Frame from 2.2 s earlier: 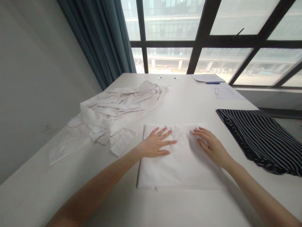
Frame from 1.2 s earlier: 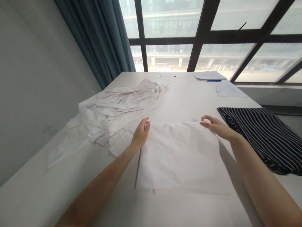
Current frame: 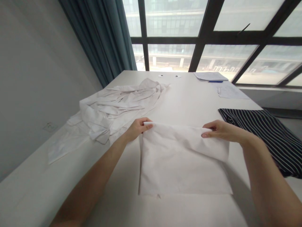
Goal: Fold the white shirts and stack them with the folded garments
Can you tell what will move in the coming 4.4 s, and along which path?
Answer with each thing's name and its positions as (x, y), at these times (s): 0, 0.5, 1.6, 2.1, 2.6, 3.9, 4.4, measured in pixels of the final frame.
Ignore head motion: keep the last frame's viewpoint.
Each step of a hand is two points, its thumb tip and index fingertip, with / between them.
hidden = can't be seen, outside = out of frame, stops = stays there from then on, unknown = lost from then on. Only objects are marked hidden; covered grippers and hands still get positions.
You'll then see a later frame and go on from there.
folded white shirt: (184, 158) (180, 157) (178, 159) (177, 158) (177, 158) (174, 149) (174, 148)
left hand: (155, 124)/(153, 126) (153, 125)/(153, 126) (187, 148)/(191, 135) (188, 150)/(194, 139) (178, 171)/(187, 157) (171, 184)/(183, 178) (169, 182)/(178, 171)
right hand: (201, 137)/(205, 139) (200, 128)/(198, 122) (195, 127)/(194, 124) (193, 125)/(187, 123) (191, 125)/(185, 125) (181, 144)/(176, 132) (194, 172)/(187, 155)

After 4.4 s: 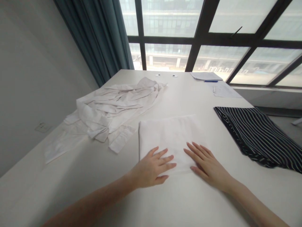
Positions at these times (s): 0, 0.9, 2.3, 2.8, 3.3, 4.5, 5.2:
left hand: (168, 177)/(176, 166) (167, 179)/(171, 178) (141, 129)/(149, 123) (141, 125)/(146, 121) (140, 125)/(146, 122) (156, 139)/(161, 135) (169, 185)/(182, 175)
right hand: (191, 167)/(184, 150) (199, 169)/(197, 172) (174, 159)/(173, 150) (188, 169)/(188, 171) (190, 169)/(190, 170) (192, 158)/(191, 165) (201, 155)/(199, 142)

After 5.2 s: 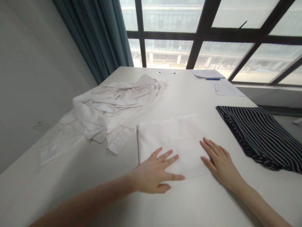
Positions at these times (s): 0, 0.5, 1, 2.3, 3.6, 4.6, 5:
folded white shirt: (173, 147) (174, 147) (174, 147) (176, 151) (177, 157) (177, 156) (178, 149)
left hand: (170, 188)/(184, 178) (167, 140)/(173, 135) (163, 134)/(164, 121) (145, 121)/(145, 114) (146, 123)/(151, 120) (151, 127)/(152, 122) (151, 123)/(152, 120)
right hand: (203, 157)/(201, 143) (198, 138)/(193, 135) (176, 126)/(176, 117) (199, 120)/(202, 113) (198, 127)/(196, 121) (194, 129)/(193, 122) (196, 124)/(195, 121)

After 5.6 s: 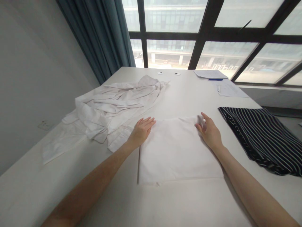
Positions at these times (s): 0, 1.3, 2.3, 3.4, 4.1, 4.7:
folded white shirt: (176, 148) (176, 148) (171, 136) (168, 127) (167, 122) (167, 122)
left hand: (151, 127)/(158, 122) (160, 140)/(166, 129) (156, 132)/(158, 122) (169, 158)/(176, 142) (156, 138)/(164, 135) (154, 140)/(162, 136)
right hand: (197, 124)/(201, 113) (186, 136)/(178, 129) (179, 138)/(174, 129) (200, 126)/(200, 121) stops

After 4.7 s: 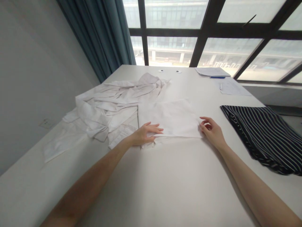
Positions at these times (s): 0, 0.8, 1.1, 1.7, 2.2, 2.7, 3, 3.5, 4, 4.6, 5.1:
left hand: (155, 138)/(163, 134) (148, 144)/(161, 142) (144, 143)/(156, 139) (143, 142)/(157, 141) (149, 142)/(157, 139) (147, 143)/(154, 143) (146, 143)/(153, 142) (152, 149)/(160, 146) (156, 157)/(166, 150) (154, 152)/(166, 152) (153, 151)/(166, 153)
right hand: (200, 124)/(200, 119) (199, 125)/(198, 118) (200, 124)/(200, 118) (201, 123)/(201, 117) (181, 141)/(176, 137) (188, 141)/(183, 142) (187, 145)/(184, 146) (184, 144)/(184, 148) (197, 127)/(194, 125) (197, 125)/(197, 119) (199, 125)/(198, 119)

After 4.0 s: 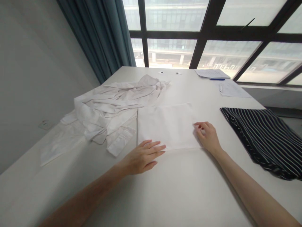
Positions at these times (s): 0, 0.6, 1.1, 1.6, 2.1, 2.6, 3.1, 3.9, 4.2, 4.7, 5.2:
folded white shirt: (168, 127) (168, 127) (169, 127) (169, 128) (169, 128) (167, 130) (164, 134) (172, 140) (174, 146) stops
left hand: (155, 161)/(166, 154) (153, 155)/(165, 155) (152, 155)/(165, 156) (154, 157)/(166, 154) (155, 154)/(163, 149) (153, 153)/(160, 150) (158, 166)/(168, 160) (153, 160)/(163, 154) (156, 179)/(170, 176) (152, 153)/(162, 142) (159, 160)/(164, 146)
right hand: (197, 129)/(193, 127) (197, 127)/(196, 121) (199, 127)/(198, 122) (177, 148)/(177, 148) (179, 148)/(177, 151) (184, 144)/(184, 149) (187, 137)/(183, 133) (189, 136)/(178, 135) (190, 132)/(182, 132) (186, 135)/(181, 132) (175, 147)/(168, 138)

